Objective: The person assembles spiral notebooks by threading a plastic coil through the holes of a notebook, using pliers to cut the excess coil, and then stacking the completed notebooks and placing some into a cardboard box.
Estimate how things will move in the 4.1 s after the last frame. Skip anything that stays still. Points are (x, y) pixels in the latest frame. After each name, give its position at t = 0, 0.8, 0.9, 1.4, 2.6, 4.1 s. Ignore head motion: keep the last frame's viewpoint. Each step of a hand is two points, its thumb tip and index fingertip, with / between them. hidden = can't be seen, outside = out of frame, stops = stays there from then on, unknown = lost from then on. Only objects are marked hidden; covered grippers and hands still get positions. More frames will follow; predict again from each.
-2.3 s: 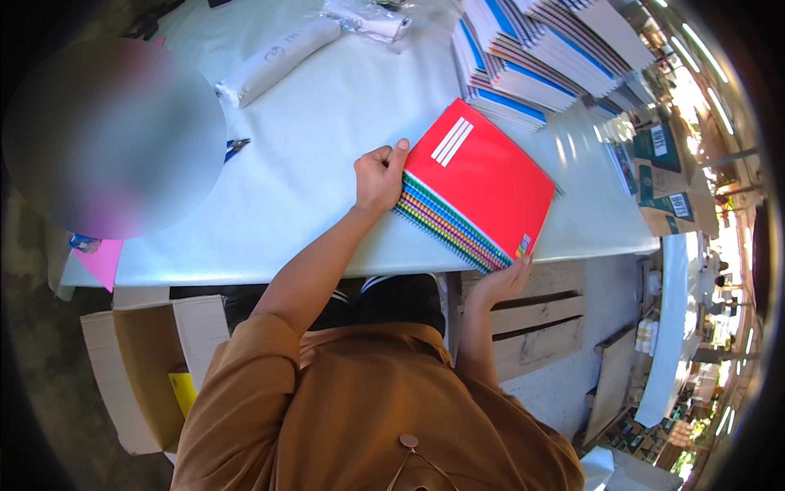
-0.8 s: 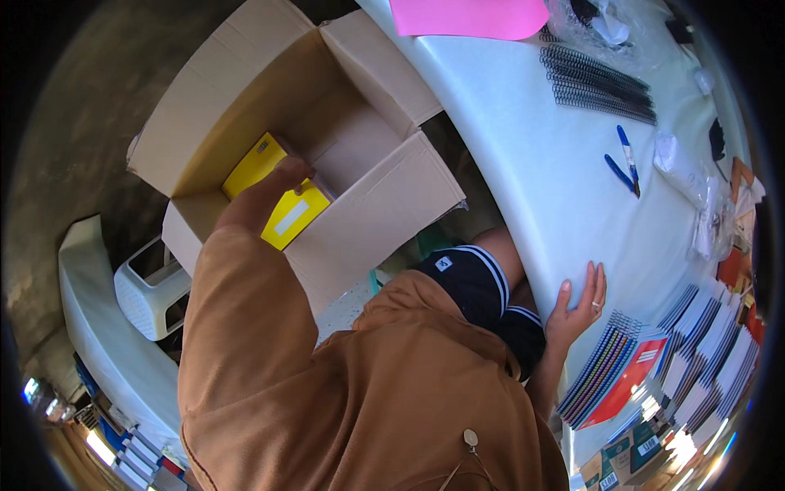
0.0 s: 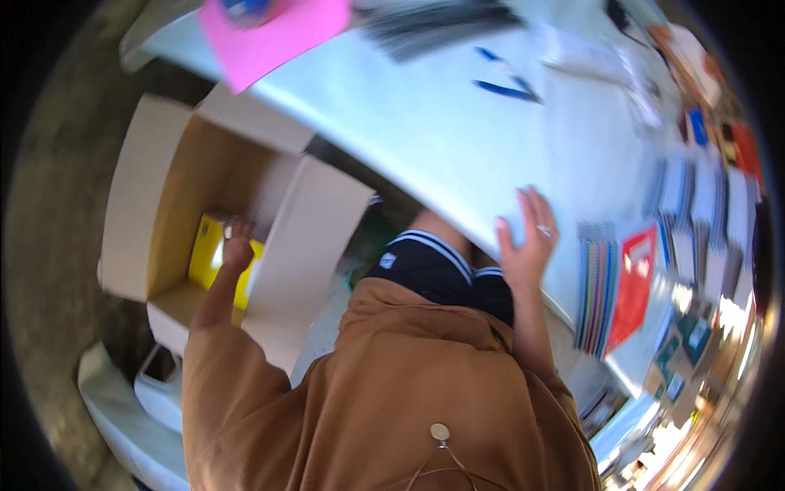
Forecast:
blue-handled cutting pliers: (510, 81) (560, 209) (563, 261) (571, 279) (557, 270) (564, 274)
left hand: (244, 241)/(248, 221) (573, 204)/(573, 217) (573, 251)/(582, 269) (566, 271)/(579, 285) (573, 251)/(573, 278) (579, 254)/(582, 287)
right hand: (500, 221)/(520, 193) (573, 236)/(575, 228) (573, 234)/(576, 228) (569, 229)/(571, 217) (580, 228)/(573, 220) (574, 223)/(574, 212)

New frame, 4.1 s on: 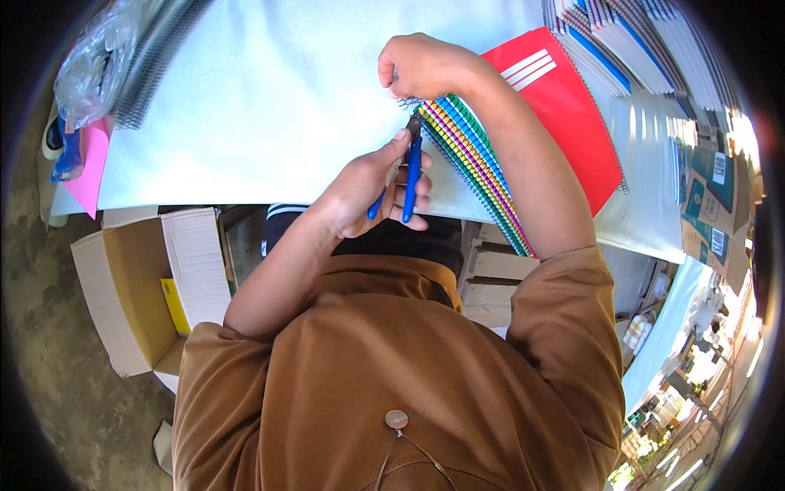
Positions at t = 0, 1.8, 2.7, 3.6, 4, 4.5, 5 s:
blue-handled cutting pliers: (405, 166) (406, 133) (405, 133) (391, 160) (376, 152) (389, 155) (386, 158)
bunch of black coil offcuts: (404, 98) (405, 82) (400, 82) (395, 81) stops
left hand: (400, 129)/(443, 167) (418, 139)/(379, 142) (411, 140)/(391, 154) (379, 123)/(424, 162) (366, 117)/(410, 150) (376, 117)/(425, 151) (391, 125)/(405, 162)
right hand: (395, 94)/(392, 82) (380, 80)/(371, 70) (381, 81)/(371, 74) (380, 76)/(368, 67) stops

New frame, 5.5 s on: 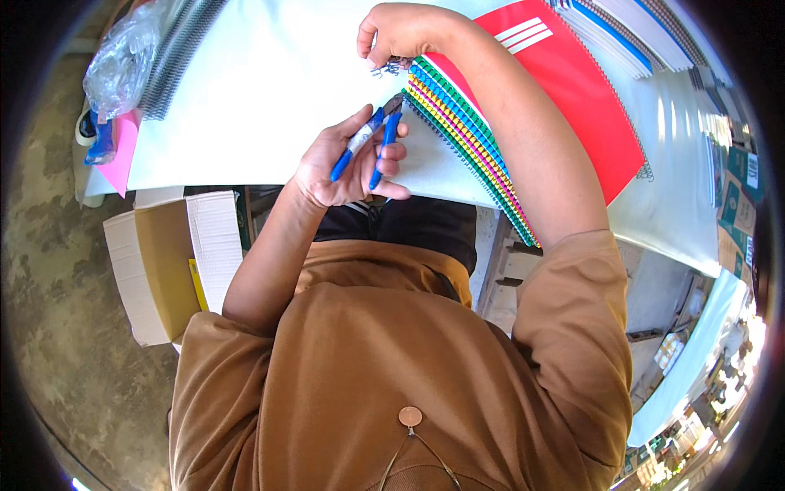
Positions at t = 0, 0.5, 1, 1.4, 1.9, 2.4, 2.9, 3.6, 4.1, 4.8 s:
blue-handled cutting pliers: (374, 135) (381, 134) (391, 115) (372, 132) (381, 137) (391, 112) (296, 92) stops
spiral notebook stack with red top cover: (542, 110) (543, 113) (541, 114) (542, 115) (542, 113) (542, 113) (535, 108) (535, 108) (540, 120) (513, 103)
bunch of black coil offcuts: (391, 66) (394, 65) (392, 66) (392, 66) (396, 67) (395, 63) (403, 64) (357, 60) hidden hidden
left hand: (362, 104)/(411, 122) (366, 106)/(417, 133) (384, 111)/(405, 148) (372, 98)/(410, 136) (371, 107)/(417, 140) (396, 120)/(382, 111) (328, 43)/(367, 48) (340, 42)/(363, 37) (138, 37)/(166, 21) (474, 5)/(485, 12)
right hand: (373, 65)/(360, 56) (378, 63)/(368, 55) (376, 66)/(366, 60) (376, 64)/(367, 58) (385, 66)/(375, 63) (384, 64)/(373, 56) (377, 63)/(373, 51) unknown

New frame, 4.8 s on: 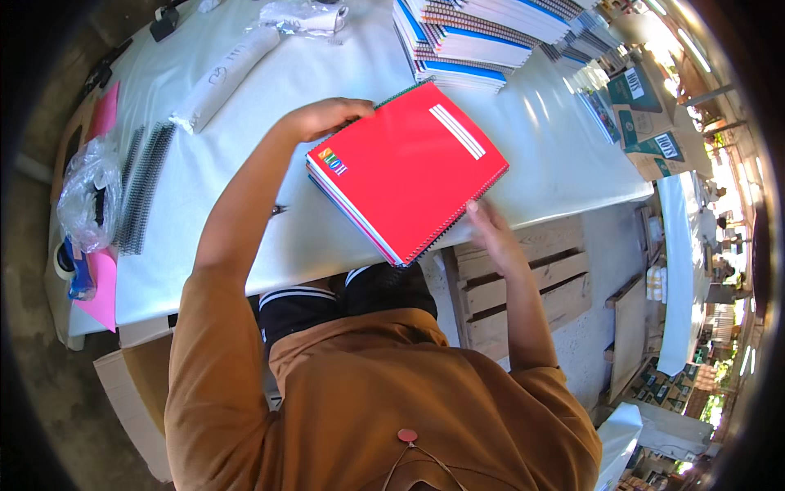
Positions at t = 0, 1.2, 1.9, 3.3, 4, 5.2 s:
blue-handled cutting pliers: (277, 210) (253, 213) (328, 223) (328, 216) (325, 216) (323, 211)
spiral notebook stack with red top cover: (408, 169) (398, 159) (404, 155) stops
left hand: (361, 107)/(370, 106) (265, 231)/(247, 221) (322, 214)/(347, 212) (312, 193)/(348, 207) (308, 193)/(349, 208) (304, 185)/(349, 198)
right hand: (489, 194)/(479, 191) (324, 188)/(312, 169) (312, 185)/(315, 176) (309, 175)/(309, 169) (306, 176)/(305, 169) (299, 171)/(300, 166)

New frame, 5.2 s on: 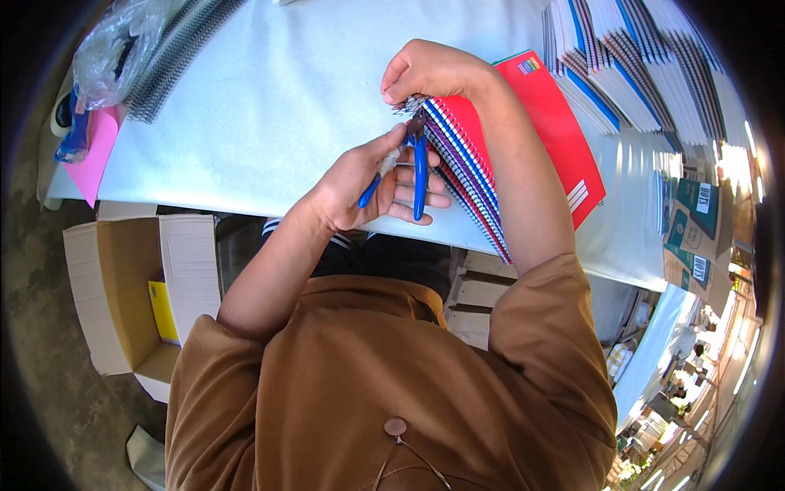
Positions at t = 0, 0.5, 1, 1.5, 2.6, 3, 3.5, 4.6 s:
blue-handled cutting pliers: (405, 163) (400, 167) (403, 166) (399, 169) (386, 162) (390, 162) (387, 164) (396, 149)
left hand: (396, 123)/(438, 162) (389, 127)/(431, 168) (393, 129)/(434, 169) (390, 129)/(425, 172) (380, 126)/(417, 166) (407, 153)/(379, 158) (382, 126)/(400, 169) (408, 158)/(384, 173)

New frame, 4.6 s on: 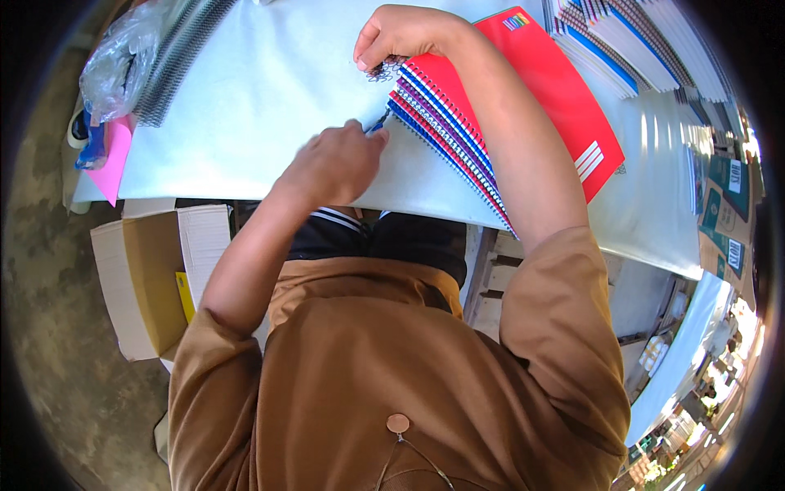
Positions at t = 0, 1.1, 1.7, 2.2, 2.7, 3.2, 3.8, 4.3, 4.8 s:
blue-handled cutting pliers: (378, 123) (285, 103) stops
spiral notebook stack with red top cover: (518, 114) (511, 116) (511, 116) (527, 119) (538, 121) (526, 116) (518, 110) (517, 90) outside
spiral notebook stack with purple top cover: hidden hidden hidden hidden hidden hidden (407, 135) (407, 135) (496, 107)
bunch of black coil offcuts: (385, 70) (356, 59) (365, 73) (416, 149) (340, 138) (255, 134) hidden hidden hidden
left hand: (394, 131)/(378, 150) (327, 56)/(357, 48) (361, 50)/(371, 52) (423, 155)/(421, 139) (398, 150)/(394, 129) (255, 110)/(261, 104) (88, 80)/(106, 75) (519, 149)/(504, 118) outside
right hand: (362, 70)/(360, 65) (347, 69)/(325, 52) outside (409, 75)/(408, 73) (498, 34)/(479, 34) (444, 59)/(427, 52) (426, 60)/(427, 51) (378, 50)/(368, 16) (533, 52)/(529, 67)

